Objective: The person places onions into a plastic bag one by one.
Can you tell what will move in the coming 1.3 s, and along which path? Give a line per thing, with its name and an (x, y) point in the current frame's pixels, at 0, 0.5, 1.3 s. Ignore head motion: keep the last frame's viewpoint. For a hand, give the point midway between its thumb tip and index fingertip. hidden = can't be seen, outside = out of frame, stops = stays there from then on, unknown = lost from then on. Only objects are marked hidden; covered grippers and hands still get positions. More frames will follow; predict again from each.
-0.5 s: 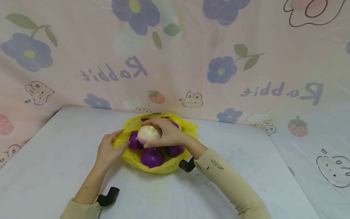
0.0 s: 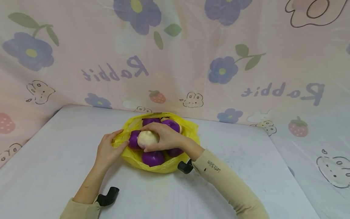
right hand: (144, 141) (145, 138) (160, 131)

